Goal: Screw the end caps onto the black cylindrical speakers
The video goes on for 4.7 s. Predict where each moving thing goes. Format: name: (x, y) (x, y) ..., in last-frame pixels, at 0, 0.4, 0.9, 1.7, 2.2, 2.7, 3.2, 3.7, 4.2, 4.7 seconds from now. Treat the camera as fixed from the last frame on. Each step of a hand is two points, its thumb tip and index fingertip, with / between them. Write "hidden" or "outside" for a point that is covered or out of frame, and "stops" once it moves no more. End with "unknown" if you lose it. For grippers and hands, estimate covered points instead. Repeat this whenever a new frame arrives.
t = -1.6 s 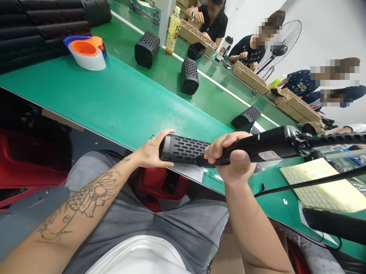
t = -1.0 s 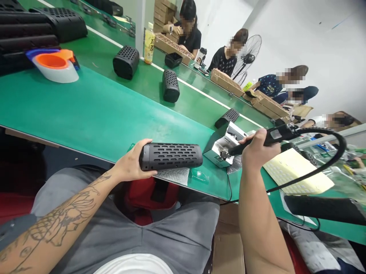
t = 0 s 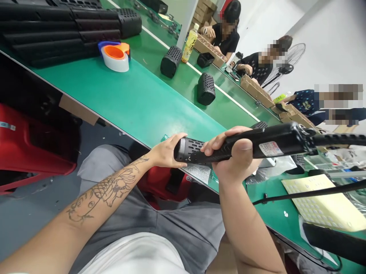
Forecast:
black electric screwdriver: (254, 145) (247, 141) (237, 143) (299, 160) (300, 159) (335, 183) (295, 169) (287, 168) (296, 160) (348, 181)
black perforated speaker: (196, 151) (195, 151) (195, 151) (196, 162) (194, 151) (196, 152) (196, 152) (196, 153) (201, 157) (201, 159)
left hand: (184, 165)/(188, 135) (184, 166)/(188, 136) (184, 165)/(188, 134) (197, 208)/(220, 209) (198, 167)/(212, 149) (200, 168)/(214, 148) (201, 168)/(214, 148) (201, 168)/(214, 148) (212, 172)/(217, 151) (208, 149)/(200, 148)
right hand: (240, 136)/(228, 137) (224, 137)/(220, 139) (214, 141)/(212, 141) (296, 145)/(287, 153) (299, 148)/(288, 156) (323, 171)/(300, 165) (281, 162)/(268, 161) (271, 164)/(258, 162) (294, 146)/(286, 153) (336, 168)/(308, 163)

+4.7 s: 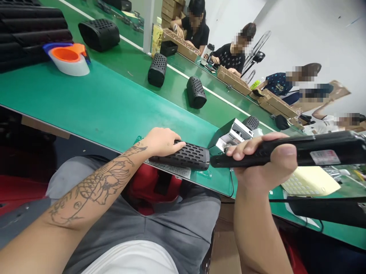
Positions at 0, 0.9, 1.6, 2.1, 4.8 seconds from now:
black electric screwdriver: (292, 151) (222, 143) (270, 130) (272, 143) hidden
left hand: (184, 143)/(179, 144) (185, 143)/(179, 147) (184, 142)/(179, 144) (179, 141)/(178, 143) (158, 170)/(165, 171)
right hand: (279, 140)/(262, 141) (202, 142)/(205, 141) (262, 119)/(257, 126) (266, 130)/(261, 138) unknown

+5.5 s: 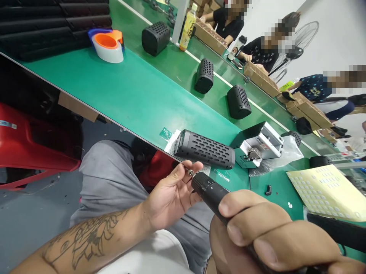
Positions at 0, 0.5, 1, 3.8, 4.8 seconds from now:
black electric screwdriver: hidden (257, 171) (243, 139) hidden hidden
black perforated speaker: (205, 149) (205, 149) (200, 147) (248, 104) (248, 104)
black perforated speaker: (239, 102) (239, 102) (239, 102) hidden (127, 84)
left hand: (186, 163)/(187, 164) (180, 167)/(181, 156) (186, 161)/(195, 130) unknown

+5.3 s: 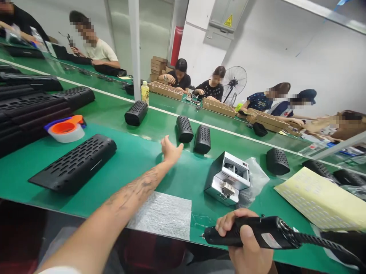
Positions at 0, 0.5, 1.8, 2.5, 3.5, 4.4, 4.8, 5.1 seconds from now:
black electric screwdriver: (254, 232) (305, 241) (257, 254) (232, 236) (264, 191) (197, 237) (194, 234) (250, 194)
black perforated speaker: (184, 129) (182, 126) (163, 210) (163, 210) (167, 209) (163, 209) (163, 208) (168, 209)
left hand: (179, 144)/(168, 134) (188, 135)/(174, 129) (145, 229)/(147, 189) (144, 228)/(146, 188) (149, 222)/(149, 188) (151, 227)/(151, 188) stops
right hand: (246, 224)/(236, 218) (287, 225)/(281, 219) (240, 250)/(231, 226) (208, 242)/(211, 225) (253, 178)/(253, 182) (167, 238)/(182, 222) (160, 242)/(175, 227) (227, 178)/(228, 183)

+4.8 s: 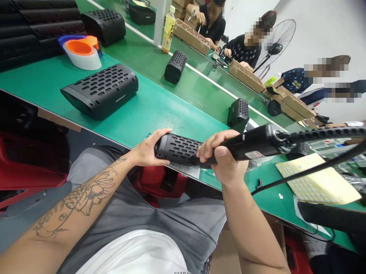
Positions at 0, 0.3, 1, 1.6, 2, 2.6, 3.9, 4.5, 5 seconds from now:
black electric screwdriver: (243, 146) (291, 138) (315, 151) (220, 136) (215, 137) (201, 133) (325, 173) (273, 160) (270, 159)
left hand: (167, 162)/(171, 130) (169, 161)/(172, 133) (170, 162)/(173, 133) (173, 165)/(176, 133) (174, 165)/(176, 133) (174, 164)/(175, 132) (187, 165)/(198, 142) stops
right hand: (210, 146)/(213, 148) (269, 122)/(264, 129) (299, 135)/(289, 139) (195, 131)/(197, 134) (189, 131)/(194, 138) (166, 134)/(181, 139) (303, 158)/(288, 157) (248, 152)/(247, 155) (243, 156)/(240, 158)

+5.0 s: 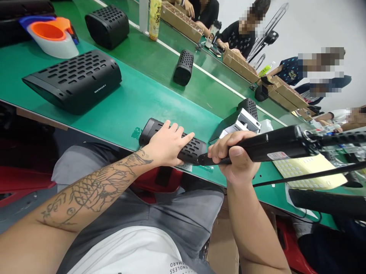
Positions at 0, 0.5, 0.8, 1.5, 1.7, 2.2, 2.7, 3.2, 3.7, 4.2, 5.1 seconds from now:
black electric screwdriver: (257, 148) (261, 147) (289, 131) (295, 148) (251, 134) (230, 128) (228, 126) (282, 130) (307, 141) (200, 119) (214, 119)
black perforated speaker: (174, 142) (172, 142) (173, 143) (176, 145) (176, 145) (176, 145) (174, 144) (178, 145) (180, 146) (171, 146) (177, 139)
left hand: (181, 160)/(191, 134) (182, 160)/(190, 133) (188, 158)/(188, 132) (182, 134)/(172, 133) (183, 135)/(172, 134) (183, 134)/(174, 135) (183, 133)/(173, 135) (183, 134)/(174, 135) (176, 134)/(176, 132) (176, 139)/(176, 141) unknown
right hand: (228, 145)/(228, 148) (246, 138)/(239, 144) (279, 116)/(275, 125) (274, 133)/(256, 137) (222, 123)/(220, 127) (202, 123)/(208, 130) (188, 130)/(195, 134) (277, 113)/(272, 124) (290, 122)/(281, 130) (166, 107)/(182, 115) (182, 112)/(191, 119)

